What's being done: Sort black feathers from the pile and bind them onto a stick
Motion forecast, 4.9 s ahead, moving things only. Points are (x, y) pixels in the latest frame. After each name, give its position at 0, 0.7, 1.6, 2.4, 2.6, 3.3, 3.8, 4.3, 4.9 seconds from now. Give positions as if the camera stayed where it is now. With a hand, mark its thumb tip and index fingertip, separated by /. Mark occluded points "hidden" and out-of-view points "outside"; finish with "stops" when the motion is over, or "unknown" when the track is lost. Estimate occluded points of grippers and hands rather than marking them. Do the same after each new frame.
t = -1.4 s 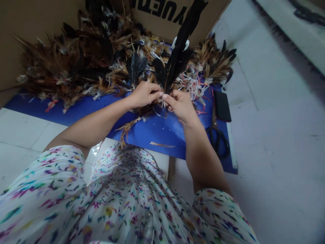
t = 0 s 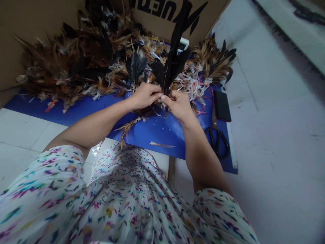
bunch of long black feathers: (171, 60) (186, 62) (183, 67) (178, 77) (175, 79) (170, 82) (169, 82) stops
left hand: (160, 95)/(157, 101) (168, 81)/(163, 92) (171, 92)/(164, 93) (169, 91)/(164, 92) (169, 90)/(163, 92) (170, 92)/(164, 93) (170, 95)/(163, 93) (170, 98)/(163, 97) (169, 100)/(163, 99)
right hand: (157, 95)/(167, 103) (163, 88)/(172, 99) (162, 91)/(171, 100) (160, 94)/(169, 102) (160, 96)/(168, 102) (163, 98)/(167, 100) (162, 97)/(167, 98) (162, 98)/(166, 99) (166, 99)/(165, 101)

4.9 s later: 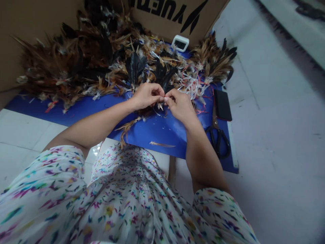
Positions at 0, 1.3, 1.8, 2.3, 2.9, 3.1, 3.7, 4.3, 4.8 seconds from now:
bunch of long black feathers: (166, 80) (165, 78) (163, 75) (159, 70) (155, 68) (155, 68) (159, 68) stops
left hand: (169, 99)/(162, 99) (161, 103)/(161, 101) (161, 102)/(161, 101) (163, 100)/(161, 101) (170, 95)/(162, 97) (170, 94)/(163, 95) (169, 95)/(162, 96) (168, 97)/(162, 96) (167, 97)/(162, 97)
right hand: (165, 99)/(165, 101) (164, 101)/(162, 103) (164, 101)/(162, 103) (164, 100)/(162, 101) (163, 94)/(161, 97) (164, 91)/(162, 91) (164, 94)/(163, 98) (165, 98)/(164, 99) (165, 98)/(164, 99)

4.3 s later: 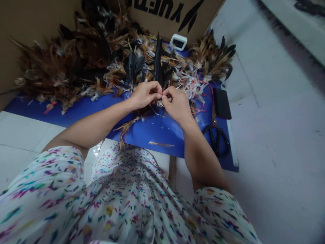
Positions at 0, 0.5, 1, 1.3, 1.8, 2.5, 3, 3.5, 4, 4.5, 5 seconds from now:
right hand: (164, 97)/(162, 98) (164, 98)/(162, 98) (164, 98)/(162, 99) (164, 98)/(162, 99) (163, 98)/(162, 99) (163, 97)/(162, 99) (166, 93)/(164, 90) (163, 91)/(163, 95) (164, 89)/(166, 94) (162, 90)/(166, 94) (162, 93)/(164, 95)

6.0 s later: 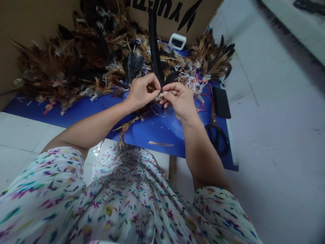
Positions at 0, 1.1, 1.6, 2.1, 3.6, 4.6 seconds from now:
bunch of long black feathers: (156, 62) (159, 73) (170, 79) stops

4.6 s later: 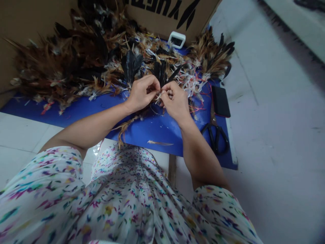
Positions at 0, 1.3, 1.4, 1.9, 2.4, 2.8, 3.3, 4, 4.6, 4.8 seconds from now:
bunch of long black feathers: (171, 77) (175, 77) (175, 77) (175, 77) (165, 76) (163, 76) (164, 75) (176, 64) (167, 55) (161, 53)
left hand: (163, 90)/(157, 91) (165, 89)/(157, 87) (165, 89)/(157, 87) (164, 89)/(156, 87) (162, 88)/(154, 83) (163, 87)/(153, 82) (162, 86)/(152, 80) (161, 76)/(160, 87) (161, 83)/(154, 88) (160, 79)/(154, 88)
right hand: (160, 90)/(161, 93) (160, 88)/(161, 87) (160, 88)/(161, 88) (160, 87)/(162, 89) (163, 83)/(164, 87) (166, 81)/(166, 85) (168, 79)/(167, 85) (169, 83)/(167, 84) (161, 91)/(159, 90) (163, 91)/(162, 87)

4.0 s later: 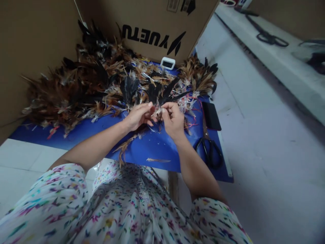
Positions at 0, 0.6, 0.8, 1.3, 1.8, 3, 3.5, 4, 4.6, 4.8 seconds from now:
bunch of long black feathers: (168, 94) (160, 85) (154, 84) (149, 83) (153, 84) (176, 91) (176, 93) (176, 98) (177, 103) (176, 104)
left hand: (156, 103)/(155, 110) (156, 109)/(151, 111) (155, 106)/(151, 111) (152, 102)/(147, 107) (153, 106)/(149, 104) (157, 111)/(155, 110) (157, 109)/(153, 110) (158, 111)/(152, 111) (157, 114)/(152, 112) (157, 115)/(152, 114)
right hand: (163, 109)/(161, 109) (157, 114)/(155, 113) (159, 113)/(157, 110) (159, 112)/(158, 111) (157, 113)/(157, 111) (158, 113)/(158, 115) (157, 113)/(157, 115) (156, 115)/(156, 111) (155, 115)/(152, 112) (156, 115)/(153, 116)

